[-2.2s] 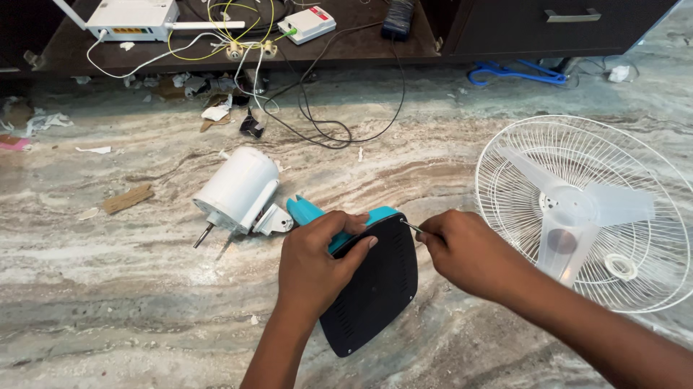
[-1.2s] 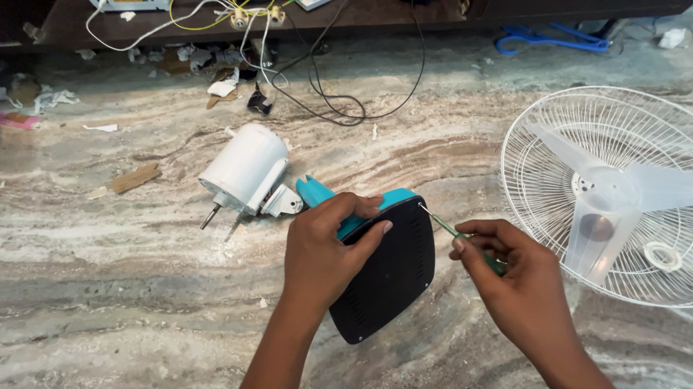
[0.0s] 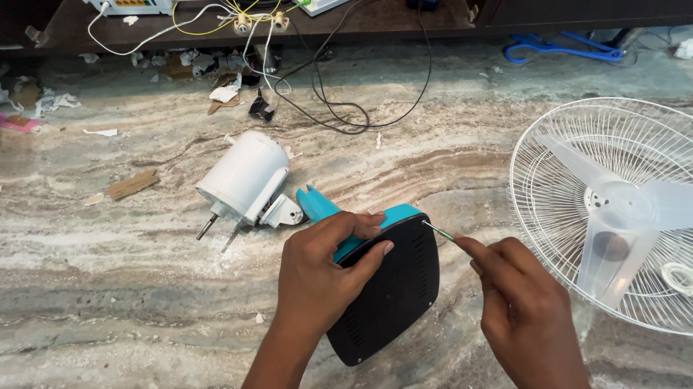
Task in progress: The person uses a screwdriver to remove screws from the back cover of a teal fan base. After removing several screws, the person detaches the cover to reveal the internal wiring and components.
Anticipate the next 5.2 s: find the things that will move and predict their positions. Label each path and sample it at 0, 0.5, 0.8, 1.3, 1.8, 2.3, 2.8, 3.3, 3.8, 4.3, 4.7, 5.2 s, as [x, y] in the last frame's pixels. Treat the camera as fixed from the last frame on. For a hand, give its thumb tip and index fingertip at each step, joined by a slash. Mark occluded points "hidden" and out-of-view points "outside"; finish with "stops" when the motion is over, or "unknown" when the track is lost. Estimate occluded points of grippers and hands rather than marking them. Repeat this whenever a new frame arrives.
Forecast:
green-handled screwdriver: [449, 237] [459, 249] [451, 239] [464, 253] [455, 243] [468, 246] [463, 243] [448, 232] [460, 244] [469, 250] [464, 248] [447, 233]
right hand: [480, 276]/[461, 237] [468, 264]/[460, 240] [471, 267]/[460, 233] [468, 260]/[460, 246] [466, 264]/[457, 235] [470, 250]/[466, 234] [465, 251]/[460, 233] [464, 254]/[453, 228] [463, 255]/[456, 235] stops

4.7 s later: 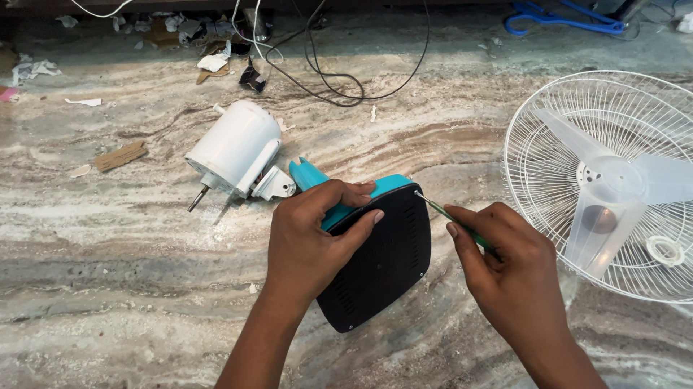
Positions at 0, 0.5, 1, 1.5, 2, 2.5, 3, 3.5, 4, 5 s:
green-handled screwdriver: [456, 221] [439, 206] [442, 210] [444, 216] [452, 226] [447, 219] [449, 222] [466, 226] [459, 226] [453, 224]

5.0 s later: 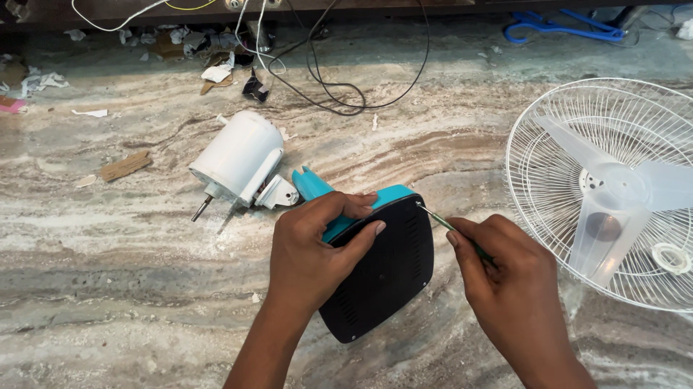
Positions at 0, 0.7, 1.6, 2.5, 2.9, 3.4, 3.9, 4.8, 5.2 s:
green-handled screwdriver: [455, 231] [456, 228] [473, 234] [460, 232] [466, 238] [468, 238] [468, 238] [460, 235] [456, 231]

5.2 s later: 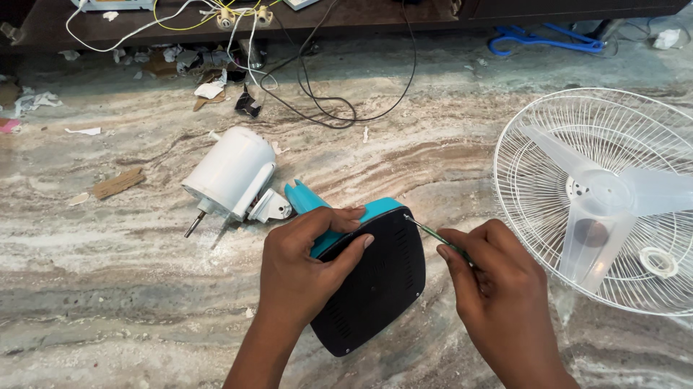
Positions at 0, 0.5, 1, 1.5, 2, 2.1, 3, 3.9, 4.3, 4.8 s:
green-handled screwdriver: [445, 241] [457, 248] [456, 249] [454, 248] [453, 248] [451, 248] [437, 239] [447, 247] stops

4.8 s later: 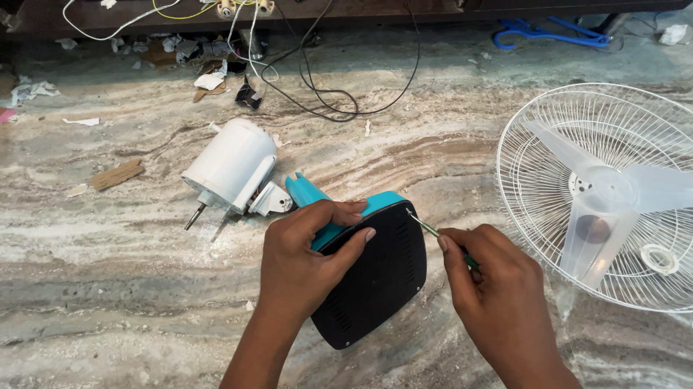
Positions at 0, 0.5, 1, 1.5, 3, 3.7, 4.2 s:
teal fan base with black cover: [368, 267] [369, 267] [368, 267] [369, 267] [365, 270] [369, 225] [371, 199]
green-handled screwdriver: [445, 240] [448, 244] [446, 245] [459, 220] [473, 263] [452, 266] [429, 287]
left hand: [369, 232]/[351, 223] [369, 234]/[352, 224] [369, 235]/[352, 223] [370, 232]/[353, 220] [371, 232]/[354, 221] [371, 222]/[294, 178] [382, 247]/[374, 250]
right hand: [444, 245]/[443, 236] [435, 251]/[439, 233] [439, 252]/[439, 233] [418, 231]/[429, 216] [464, 273]/[467, 266] [448, 274]/[444, 263] [429, 290]/[421, 285]

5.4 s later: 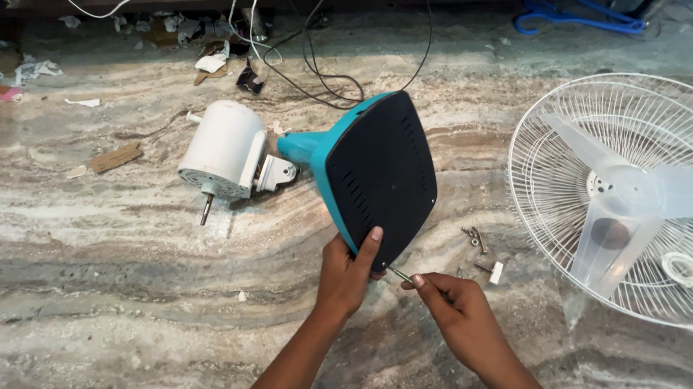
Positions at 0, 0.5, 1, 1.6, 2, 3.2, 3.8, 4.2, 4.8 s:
teal fan base with black cover: [375, 178] [382, 185] [386, 186] [388, 186] [391, 188] [362, 166] [364, 166] [371, 169] [385, 188]
green-handled screwdriver: [415, 281] [399, 287] [397, 284] [399, 292] [396, 292] [430, 277] [426, 279] [416, 289] [397, 291]
left hand: [380, 227]/[381, 244] [376, 229]/[369, 251] [378, 230]/[369, 258] [377, 228]/[368, 255] [380, 232]/[369, 261] [348, 214]/[373, 247] [352, 215]/[373, 248] [363, 218]/[372, 246] [373, 229]/[367, 259]
right hand: [416, 279]/[404, 287] [404, 292]/[392, 292] [408, 303]/[398, 278] [405, 296]/[386, 292] [408, 308]/[395, 285] [430, 285]/[427, 268] [428, 286]/[426, 271] [411, 285]/[404, 287] [405, 305]/[398, 283]

